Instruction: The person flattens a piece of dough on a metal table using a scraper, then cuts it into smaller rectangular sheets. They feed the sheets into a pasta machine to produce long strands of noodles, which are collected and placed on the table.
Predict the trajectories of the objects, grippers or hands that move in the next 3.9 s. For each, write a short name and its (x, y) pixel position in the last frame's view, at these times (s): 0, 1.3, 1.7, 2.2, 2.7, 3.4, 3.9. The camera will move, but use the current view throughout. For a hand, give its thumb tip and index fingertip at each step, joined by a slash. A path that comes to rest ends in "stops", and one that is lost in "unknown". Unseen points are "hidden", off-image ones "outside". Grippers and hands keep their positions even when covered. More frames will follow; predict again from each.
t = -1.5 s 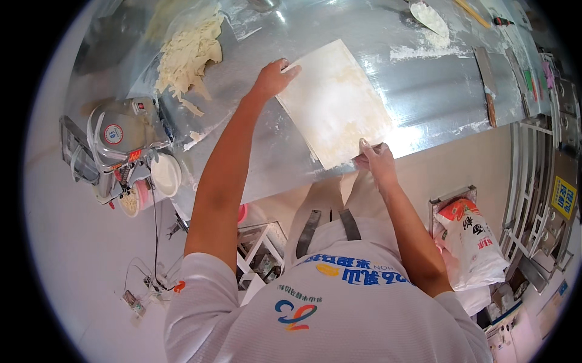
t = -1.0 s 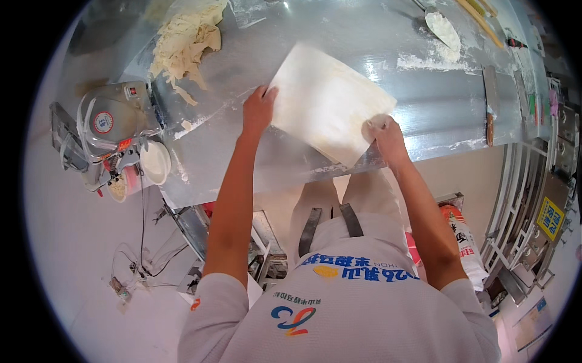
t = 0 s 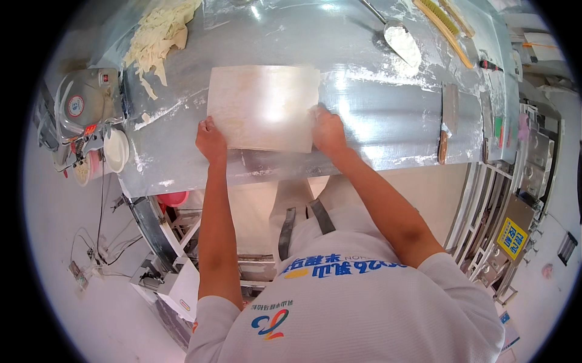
stack of dough sheets: (264, 108) (269, 100) (271, 103) (267, 105) (263, 106) (272, 102) (275, 97)
cleaver with wooden handle: (449, 116) (297, 64) (238, 96) (240, 93) (245, 93) (231, 90) (266, 96)
left hand: (209, 117)/(211, 122) (215, 116)/(217, 121) (219, 117)/(221, 120) (218, 119)/(219, 121) (221, 119)/(221, 122) (217, 116)/(218, 119) (217, 116)/(217, 118)
right hand: (315, 119)/(313, 114) (327, 91)/(333, 84) (260, 105)/(260, 99) (263, 102)/(262, 96) (275, 103)/(262, 92) (250, 89)/(245, 80) (303, 109)/(298, 98)

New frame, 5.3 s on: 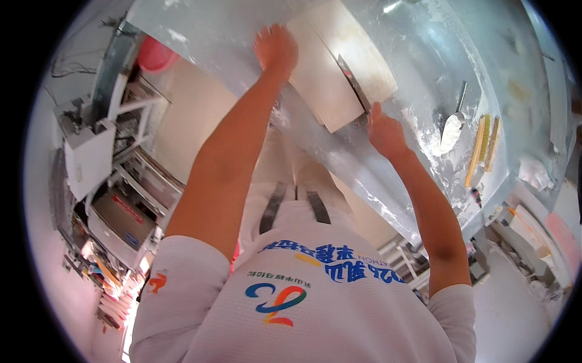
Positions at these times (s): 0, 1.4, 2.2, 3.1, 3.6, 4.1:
stack of dough sheets: (336, 65) (377, 41) (368, 52) outside stops
cleaver with wooden handle: (354, 84) (393, 165) stops
left hand: (285, 29)/(278, 31) (352, 123)/(343, 95) (337, 27)/(325, 7) outside (173, 4)/(179, 2) (253, 12)/(256, 16)
right hand: (370, 123)/(375, 115) (377, 154)/(380, 151) (384, 89)/(390, 97) outside/(380, 7) (302, 39)/(315, 41) (299, 34)/(310, 36)

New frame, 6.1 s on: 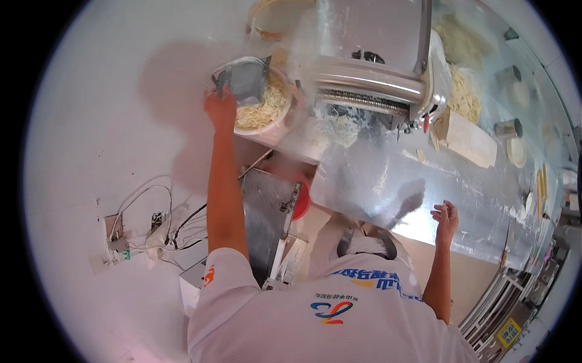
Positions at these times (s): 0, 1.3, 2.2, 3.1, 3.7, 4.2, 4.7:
left hand: (225, 89)/(219, 90) (413, 175)/(417, 158) (443, 138)/(437, 131) (374, 182)/(374, 178) (322, 173)/(324, 171) (333, 195)/(335, 192) (369, 185)/(370, 183)
right hand: (445, 206)/(445, 202) (440, 215)/(438, 214) (491, 155)/(492, 154) (477, 162)/(478, 157) (428, 149)/(417, 148) (427, 186)/(423, 186) (481, 166)/(488, 168)

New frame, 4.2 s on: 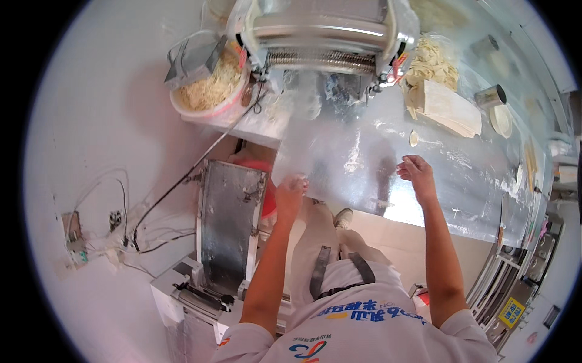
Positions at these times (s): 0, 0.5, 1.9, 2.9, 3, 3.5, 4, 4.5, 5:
single long dough sheet: hidden hidden (444, 165) outside outside outside outside (305, 3) hidden
left hand: (301, 179)/(303, 175) (341, 163)/(342, 162) (456, 127)/(456, 133) outside outside outside outside outside outside
right hand: (408, 158)/(404, 159) (466, 135)/(474, 138) (488, 201)/(496, 189) (427, 109)/(433, 88) (429, 132)/(434, 118) (433, 143)/(432, 138) (393, 49)/(384, 48) (387, 50)/(372, 55) (369, 124)/(356, 124)

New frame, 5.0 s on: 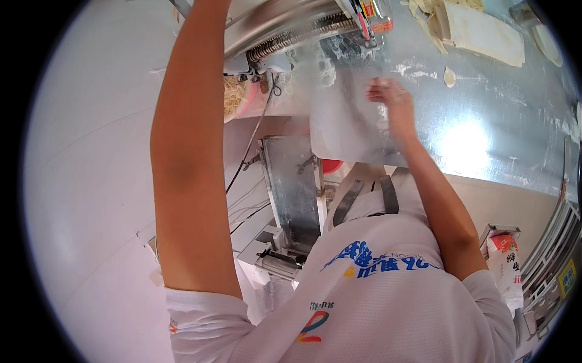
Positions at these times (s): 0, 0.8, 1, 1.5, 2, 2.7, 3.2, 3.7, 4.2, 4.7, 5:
bunch of long noodles: hidden hidden hidden hidden hidden (327, 50) (322, 51) (335, 63) (328, 75) (330, 82) (331, 86)
left hand: outside outside outside outside outside (320, 57)/(308, 43) (334, 63)/(335, 55) (344, 108)/(350, 102) (316, 61)/(327, 56) (326, 64)/(340, 57) (330, 66)/(342, 60)
right hand: (381, 80)/(369, 82) (300, 63)/(292, 51) (307, 69)/(299, 58) (340, 62)/(341, 51) (332, 53)/(350, 34) (329, 51)/(330, 38) (310, 60)/(319, 54) (325, 72)/(323, 74) (326, 88)/(326, 93) (330, 106)/(334, 112) (334, 115)/(338, 122)

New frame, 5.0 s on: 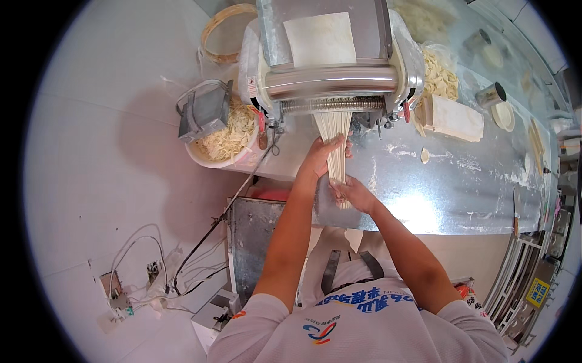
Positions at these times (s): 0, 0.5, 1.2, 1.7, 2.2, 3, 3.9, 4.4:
bunch of long noodles: (336, 154) (336, 159) (338, 171) (340, 178) (342, 190) (349, 195) (348, 207) (342, 209)
left hand: (343, 136)/(349, 133) (340, 128)/(349, 127) (341, 120)/(352, 124) (342, 132)/(351, 139) (338, 143)/(347, 150) (343, 120)/(351, 129) (341, 147)/(346, 157) (340, 163)/(346, 172)
right hand: (332, 181)/(333, 188) (334, 198)/(336, 204) (337, 222)/(342, 228) (340, 237)/(343, 242) (345, 253)/(346, 256) (359, 272)/(360, 275) (366, 281)/(368, 285) (368, 290)/(368, 291)

